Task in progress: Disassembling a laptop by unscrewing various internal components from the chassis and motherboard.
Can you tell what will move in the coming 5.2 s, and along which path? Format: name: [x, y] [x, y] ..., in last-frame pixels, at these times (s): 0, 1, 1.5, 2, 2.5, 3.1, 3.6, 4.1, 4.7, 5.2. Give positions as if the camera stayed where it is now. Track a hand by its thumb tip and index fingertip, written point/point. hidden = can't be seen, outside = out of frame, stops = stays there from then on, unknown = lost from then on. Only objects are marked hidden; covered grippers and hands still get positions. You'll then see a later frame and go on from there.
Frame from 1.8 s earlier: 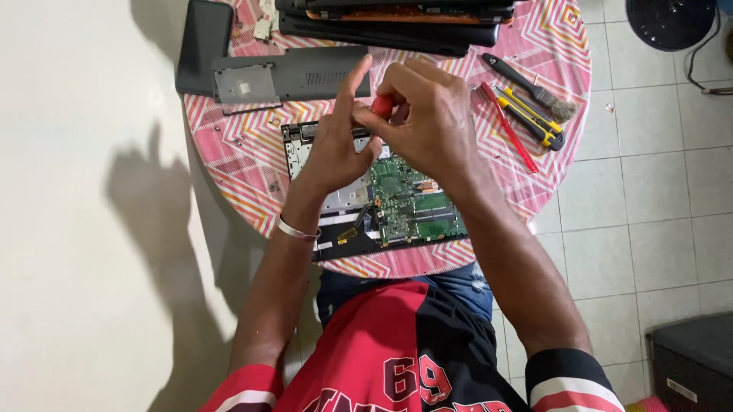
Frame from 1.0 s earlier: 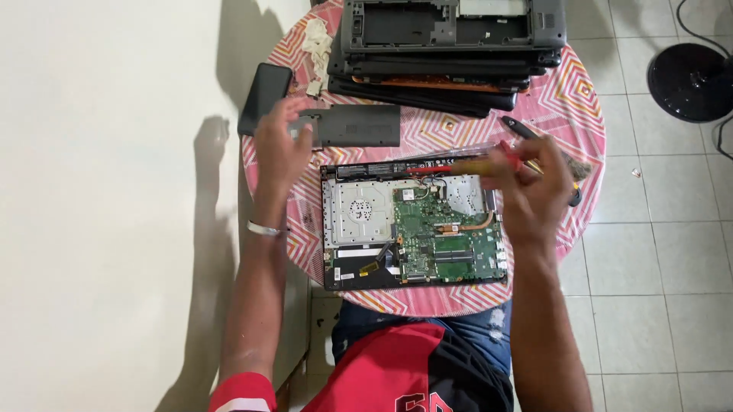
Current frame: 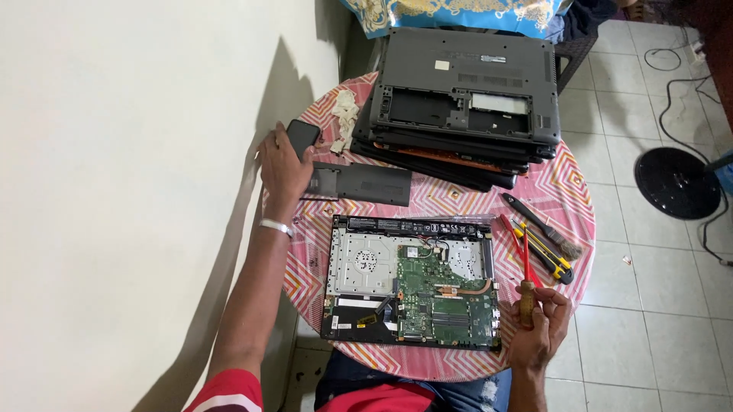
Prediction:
red screwdriver with a yellowish-brown handle: [527, 283] [518, 288] [518, 289] [517, 284] [513, 284] [510, 278] [440, 247] [423, 233] stops
left hand: [309, 148]/[277, 123] [302, 258]/[302, 238] [303, 260]/[305, 245] [305, 258]/[310, 244] [296, 260]/[307, 246] [300, 256]/[309, 247] [376, 241]/[384, 230] [403, 240]/[411, 238] stops
right hand: [536, 310]/[538, 295] [534, 316]/[529, 295] [529, 311]/[527, 294] [536, 305]/[524, 288] [531, 303]/[518, 290] [511, 298]/[523, 288] [439, 248]/[448, 230] [420, 236]/[424, 220] [418, 236]/[421, 215] [417, 236]/[419, 214]

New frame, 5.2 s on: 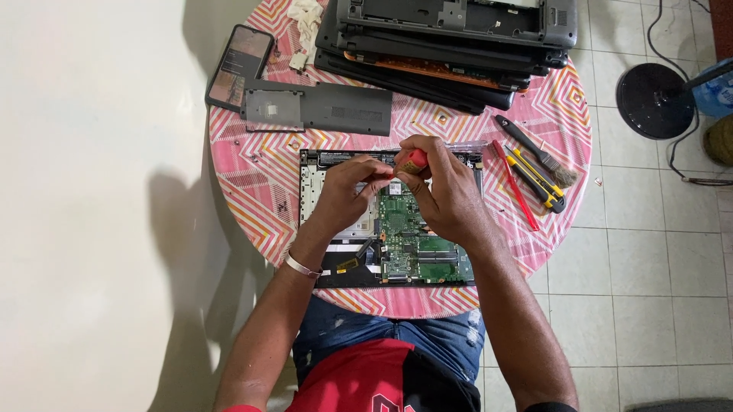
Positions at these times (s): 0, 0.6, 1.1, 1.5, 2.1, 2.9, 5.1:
red screwdriver with a yellowish-brown handle: [407, 165] [401, 158] [407, 157] [407, 155] [544, 233] [518, 225] [484, 224]
left hand: [388, 177]/[393, 174] [391, 173]/[392, 175] [399, 174]/[398, 178] [388, 177]/[395, 179] [373, 238]/[376, 228] [391, 258]/[386, 238] unknown
right hand: [400, 172]/[403, 144] [380, 175]/[395, 137] [381, 159]/[400, 138] [386, 149]/[421, 158] [533, 243]/[550, 250] [512, 250]/[512, 233] [468, 240]/[475, 229]

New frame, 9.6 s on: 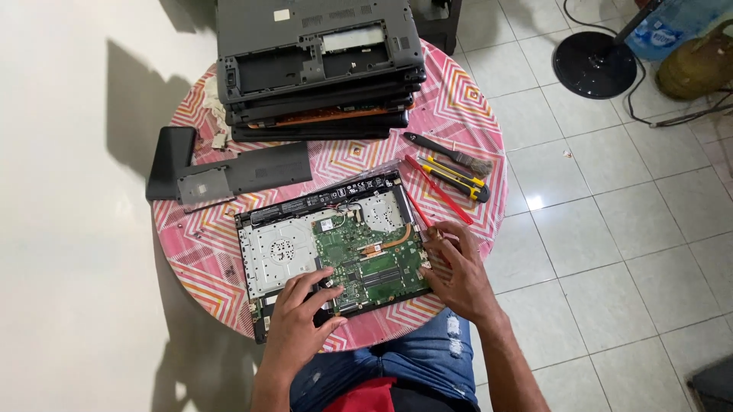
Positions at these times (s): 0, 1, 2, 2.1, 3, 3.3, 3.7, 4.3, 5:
left hand: [344, 320]/[340, 288] [264, 301]/[265, 289] [310, 289]/[313, 276] [309, 288]/[312, 276] [318, 290]/[324, 279] [358, 302]/[357, 298] [353, 301]/[352, 289] [328, 292]/[331, 283] [256, 278]/[262, 276]
right hand: [420, 270]/[425, 241] [404, 302]/[396, 250] [407, 293]/[405, 243] [408, 291]/[406, 243] [412, 282]/[410, 238] [415, 279]/[414, 235] [414, 282]/[416, 236] [447, 236]/[445, 220] [440, 208]/[441, 211]

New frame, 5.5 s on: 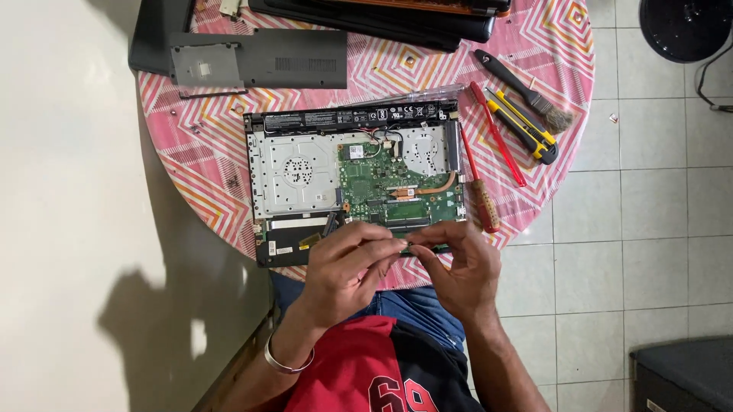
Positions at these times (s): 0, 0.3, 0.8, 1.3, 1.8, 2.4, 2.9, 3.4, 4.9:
red screwdriver with a yellowish-brown handle: [478, 182] [478, 182] [478, 182] [499, 197] [506, 189] [503, 186] stops
left hand: [396, 248]/[404, 246] [399, 258]/[389, 259] [311, 221]/[315, 217] [308, 233]/[313, 234] [359, 256]/[358, 261] [314, 226]/[312, 229] [321, 226]/[326, 229] [333, 231]/[336, 232] [333, 228]/[337, 228]
right hand: [410, 247]/[421, 230] [404, 258]/[412, 234] [486, 222]/[496, 199] [510, 228]/[512, 199] [512, 216]/[514, 200] [504, 215]/[512, 193] [504, 212]/[513, 192] [503, 210]/[516, 193] [495, 209]/[512, 192]

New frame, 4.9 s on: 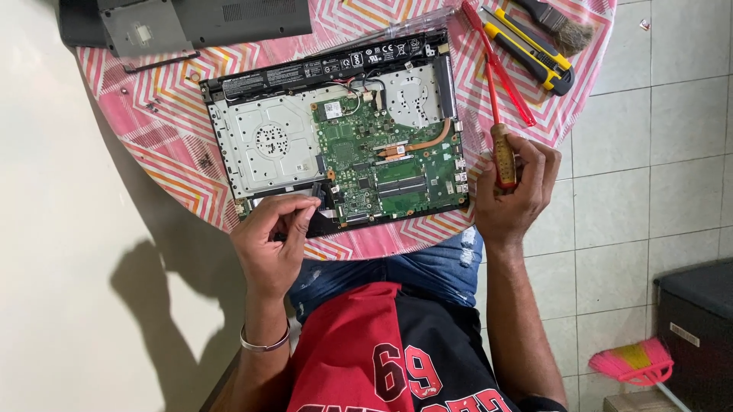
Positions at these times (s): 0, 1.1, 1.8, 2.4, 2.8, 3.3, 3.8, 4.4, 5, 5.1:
red screwdriver with a yellowish-brown handle: [498, 128] [496, 130] [500, 129] [501, 128] [501, 128] [501, 129] [491, 147] [484, 131] stops
left hand: [310, 204]/[314, 203] [305, 196]/[304, 199] [286, 186]/[288, 189] [291, 187]/[295, 187] [291, 180]/[297, 182] [295, 176]/[300, 176] [395, 202]/[388, 204] [420, 217]/[414, 213] [149, 167]/[151, 162] [135, 174]/[137, 163]
right hand: [495, 159]/[514, 136] [497, 158]/[516, 137] [493, 161]/[511, 137] [492, 160]/[511, 136] [491, 159]/[510, 136] [491, 160]/[508, 137] [463, 210]/[481, 187] [436, 214]/[437, 211] [508, 114]/[510, 103] [499, 112]/[502, 101]

